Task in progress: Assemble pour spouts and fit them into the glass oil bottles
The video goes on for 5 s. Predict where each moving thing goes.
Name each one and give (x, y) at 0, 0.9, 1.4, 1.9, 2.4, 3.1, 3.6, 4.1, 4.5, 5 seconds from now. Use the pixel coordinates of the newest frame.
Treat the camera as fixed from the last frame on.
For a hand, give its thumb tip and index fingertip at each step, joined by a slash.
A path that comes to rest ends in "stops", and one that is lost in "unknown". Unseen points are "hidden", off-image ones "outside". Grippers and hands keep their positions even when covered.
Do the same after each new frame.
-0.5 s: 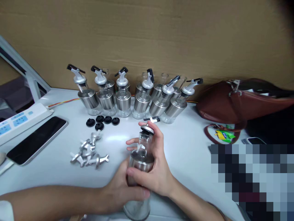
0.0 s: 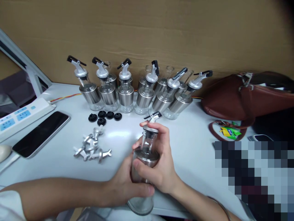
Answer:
glass oil bottle with steel sleeve and pour spout: (144, 167) (148, 170) (42, 89) (81, 90) (90, 90) stops
glass oil bottle with steel sleeve and pour spout: (90, 93) (90, 93) (90, 93) (92, 85) (94, 79) stops
silver pour spout body: (98, 133) (98, 133) (98, 133) (98, 133) (98, 133) (95, 134) (134, 153) (132, 156) (135, 158) (135, 148)
left hand: (158, 192)/(157, 153) (158, 189)/(157, 152) (48, 105)/(76, 91) (90, 94)/(89, 89) (96, 93)/(94, 85) (98, 132)/(100, 133) (135, 144)/(134, 145) (142, 154)/(136, 149) (138, 152)/(135, 151) (141, 153)/(143, 156)
right hand: (136, 163)/(149, 128) (139, 164)/(156, 132) (185, 119)/(189, 111) (181, 119)/(183, 113) (177, 120)/(179, 114) (173, 121)/(176, 118) (168, 131)/(162, 136) (136, 157)/(132, 151) (132, 155)/(126, 153) (139, 140)/(136, 148)

